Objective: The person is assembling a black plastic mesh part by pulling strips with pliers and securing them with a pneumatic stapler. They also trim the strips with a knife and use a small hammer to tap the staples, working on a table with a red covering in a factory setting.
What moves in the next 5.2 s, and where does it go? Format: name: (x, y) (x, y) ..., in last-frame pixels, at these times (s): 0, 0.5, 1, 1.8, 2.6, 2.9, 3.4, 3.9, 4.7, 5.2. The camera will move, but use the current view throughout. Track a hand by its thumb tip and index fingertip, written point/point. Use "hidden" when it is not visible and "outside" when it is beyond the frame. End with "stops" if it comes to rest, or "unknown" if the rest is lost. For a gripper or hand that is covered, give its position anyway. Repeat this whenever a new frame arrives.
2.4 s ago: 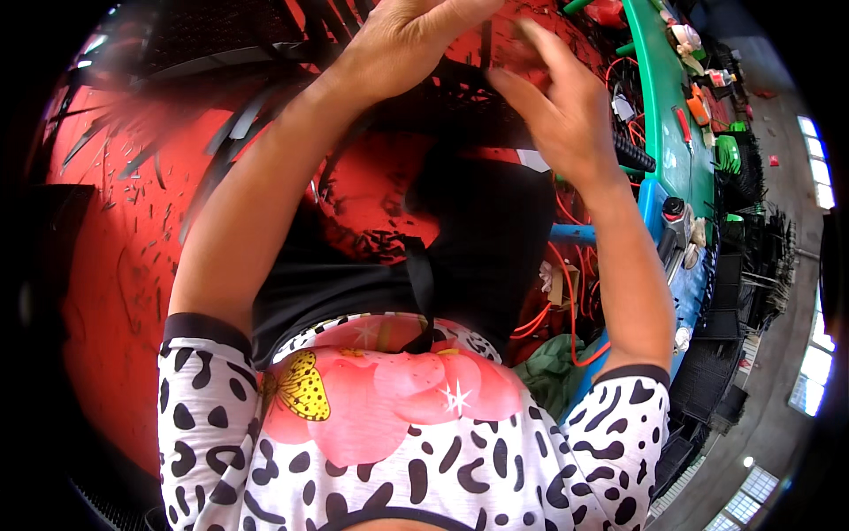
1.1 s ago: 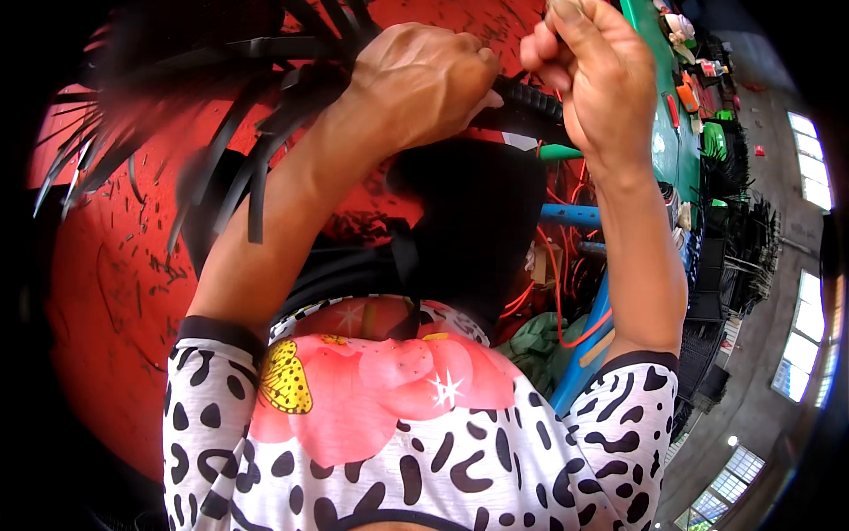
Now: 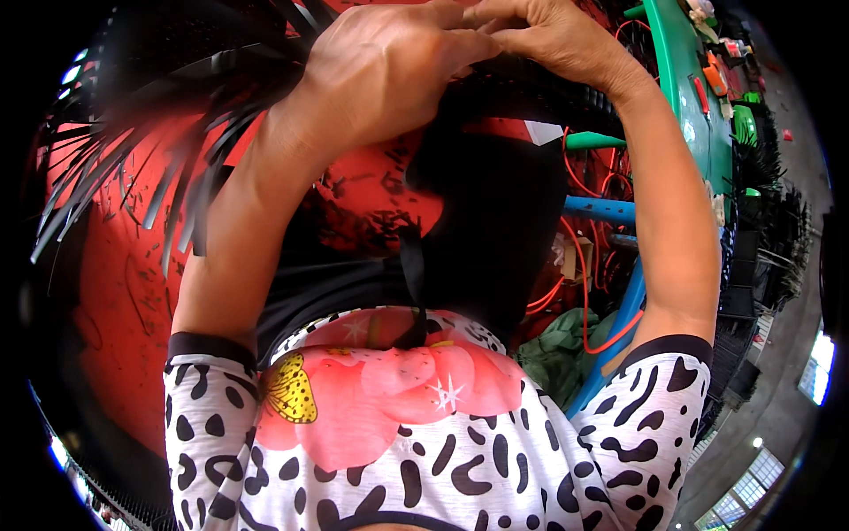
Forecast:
black woven plastic panel with loose strips: (385, 80) (388, 71) (388, 77) (377, 68) (367, 81) (372, 76) (387, 74) (409, 76) (373, 86) (374, 68)
gray pneumatic stapler: (694, 222) (694, 222) (694, 222) (694, 222) (694, 222) (694, 222) (689, 233) (687, 237) (715, 238) (638, 248)
left hand: (451, 70)/(482, 45) (455, 67)/(494, 41) (458, 68)/(493, 45) (436, 52)/(459, 37) (462, 81)/(449, 53) (462, 76)/(447, 48) (470, 77)/(481, 51) (428, 63)/(441, 41) (439, 68)/(453, 46) (463, 60)/(456, 48)
right hand: (487, 44)/(454, 29) (478, 28)/(446, 20) (466, 52)/(424, 34) (458, 62)/(479, 66) (487, 43)/(491, 33) (476, 36)/(485, 34) (470, 42)/(463, 47) (682, 183)/(699, 187) (693, 241)/(694, 246) (593, 323)/(595, 290)

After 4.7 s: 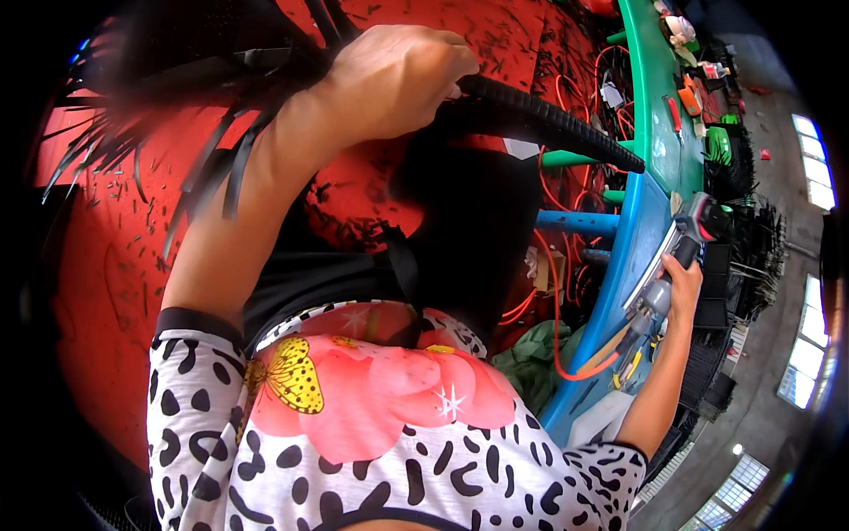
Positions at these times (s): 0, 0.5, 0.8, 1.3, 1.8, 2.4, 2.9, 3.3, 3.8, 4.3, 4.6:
black woven plastic panel with loose strips: (385, 93) (388, 76) (379, 80) (379, 82) (395, 77) (416, 80) (406, 59) (402, 66) (391, 55) (390, 68) (406, 65)
gray pneumatic stapler: (685, 244) (624, 220) (613, 203) (592, 187) (621, 203) (653, 240) (660, 224) stops
yellow-handled cutting pliers: (629, 368) (629, 368) (629, 368) (629, 368) (629, 368) (629, 368) (629, 368) (632, 367) (629, 354) (637, 326) (633, 320)
left hand: (445, 82)/(459, 64) (468, 77)/(463, 66) (470, 64)/(462, 62) (465, 76)/(465, 73) (462, 83)/(460, 76) (437, 55)/(443, 29) outside (397, 4)/outside outside (447, 32)/(450, 3) (419, 15)/outside
right hand: (664, 249)/(665, 254) (579, 301)/(579, 276) (571, 290)/(572, 268) (564, 276)/(564, 264) (594, 276)/(587, 265) (632, 231)/(657, 235) (639, 338)/(643, 342) (633, 360)/(634, 360) (628, 361)/(635, 353) (643, 329)/(641, 314) (642, 311)/(650, 330)

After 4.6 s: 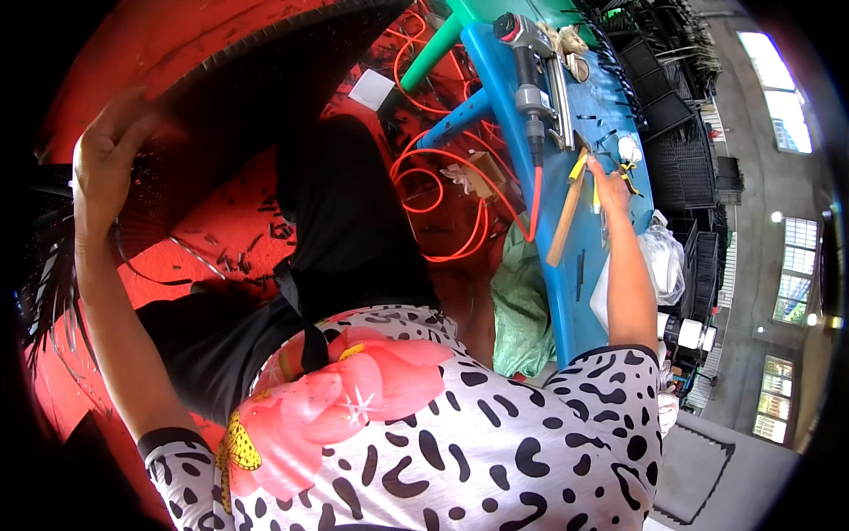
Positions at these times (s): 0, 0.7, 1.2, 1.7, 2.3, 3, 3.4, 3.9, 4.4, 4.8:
black woven plastic panel with loose strips: (172, 153) (143, 188) (133, 196) (137, 199) (130, 220) (138, 215) (151, 215) (166, 270) (166, 279) (155, 273)
yellow-handled cutting pliers: (585, 170) (396, 56) (220, 78) (541, 70) hidden hidden (532, 243) stops
left hand: (144, 118)/(143, 95) (142, 141)/(149, 103) (140, 144)/(156, 101) (129, 115)/(135, 81) (94, 106)/(118, 63) (125, 119)/(101, 87) (186, 148)/(182, 130) (219, 210)/(195, 202) (227, 218)/(202, 203) (217, 202)/(193, 184)
right hand: (588, 155)/(613, 167) (398, 82)/(400, 23) (261, 82)/(231, 42) (508, 77)/(527, 48) (300, 109)/(294, 73) (184, 117)/(180, 104) (175, 117)/(180, 109) (227, 168)/(230, 173) (216, 202)/(233, 196) (175, 189)/(192, 187)

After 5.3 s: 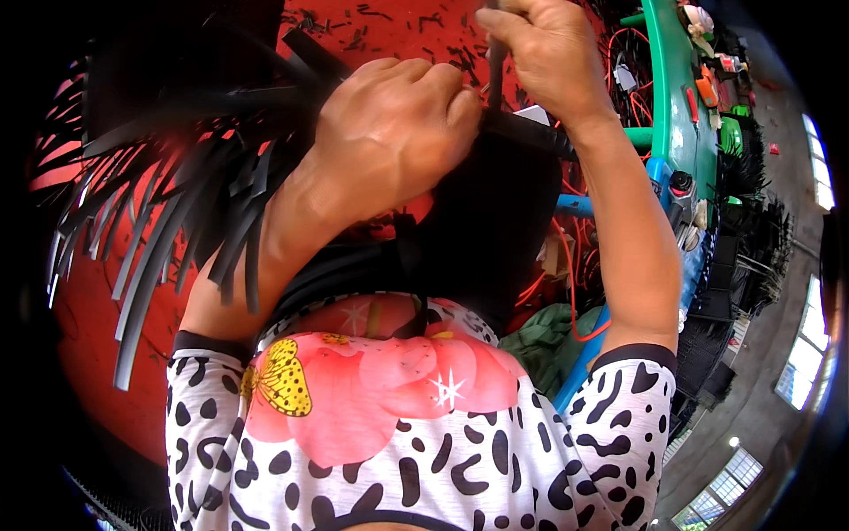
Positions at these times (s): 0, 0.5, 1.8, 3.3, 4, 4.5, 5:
black woven plastic panel with loose strips: (365, 119) (343, 120) (389, 88) (387, 65) (380, 78) (402, 46) (407, 63)
left hand: (450, 128)/(464, 94) (431, 185)/(494, 133) (443, 91)/(509, 80) (451, 58)/(478, 36) (466, 81)/(467, 52) (472, 38)/(500, 16) (470, 53)/(482, 31)
right hand: (489, 12)/(505, 25) (447, 88)/(465, 86) (490, 49)/(477, 31) (453, 128)/(464, 123) (501, 26)/(507, 22) outside (662, 204)/(686, 219)

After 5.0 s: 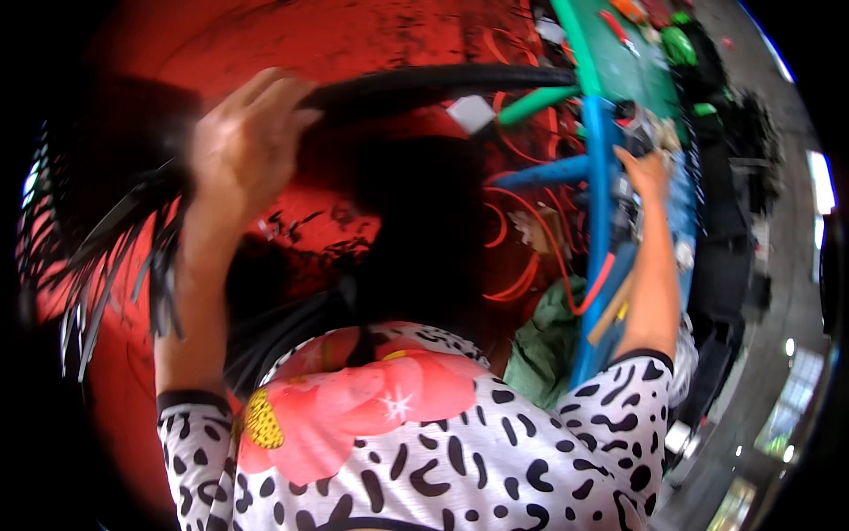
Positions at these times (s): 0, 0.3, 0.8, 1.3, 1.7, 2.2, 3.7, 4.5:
black woven plastic panel with loose strips: (265, 139) (261, 137) (272, 139) (289, 131) (285, 130) (293, 124) (266, 101) (278, 107)
gray pneumatic stapler: (638, 157) (633, 150) (535, 180) (334, 209) (383, 185) (620, 157) (625, 149) (625, 149)
yellow-handled cutting pliers: (625, 312) (625, 312) (625, 312) (625, 312) (625, 312) (625, 312) (625, 312) (663, 292)
left hand: (313, 102)/(312, 79) (313, 105)/(310, 82) (315, 96)/(320, 82) (347, 93)/(358, 81) (345, 102)/(345, 96) (344, 100)/(353, 71) (281, 37)/(290, 1) (304, 27)/outside
right hand: (618, 143)/(651, 149) (620, 155)/(630, 162) (587, 227)/(579, 169) (472, 260)/(467, 227) (462, 253)/(449, 212) (593, 197)/(587, 196) (618, 316)/(630, 300) (656, 288)/(662, 288)

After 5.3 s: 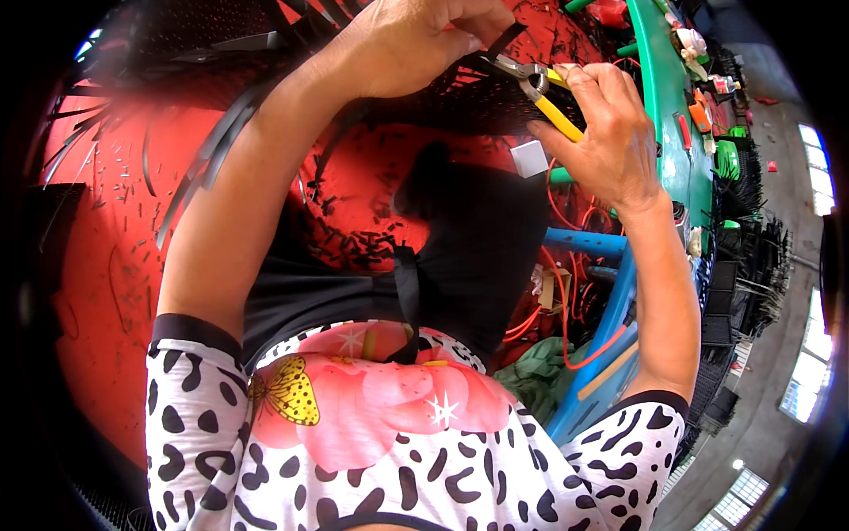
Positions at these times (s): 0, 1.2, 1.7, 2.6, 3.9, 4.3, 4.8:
black woven plastic panel with loose strips: (398, 86) (383, 95) (370, 122) (353, 194) (379, 151) (385, 130) (394, 102)
yellow-handled cutting pliers: (540, 88) hidden hidden (596, 382) hidden hidden hidden
left hand: (466, 39)/(491, 28) (494, 24)/(506, 18) (459, 65)/(484, 21) (419, 215)/(439, 187) (456, 157)/(472, 129) (449, 127)/(496, 114) (448, 116)/(500, 88)
right hand: (546, 115)/(564, 65) (472, 106)/(492, 72) (442, 128)/(456, 107) (482, 214)/(489, 214) (475, 60)/(489, 69) (459, 72)/(464, 75) (492, 62)/(470, 55)

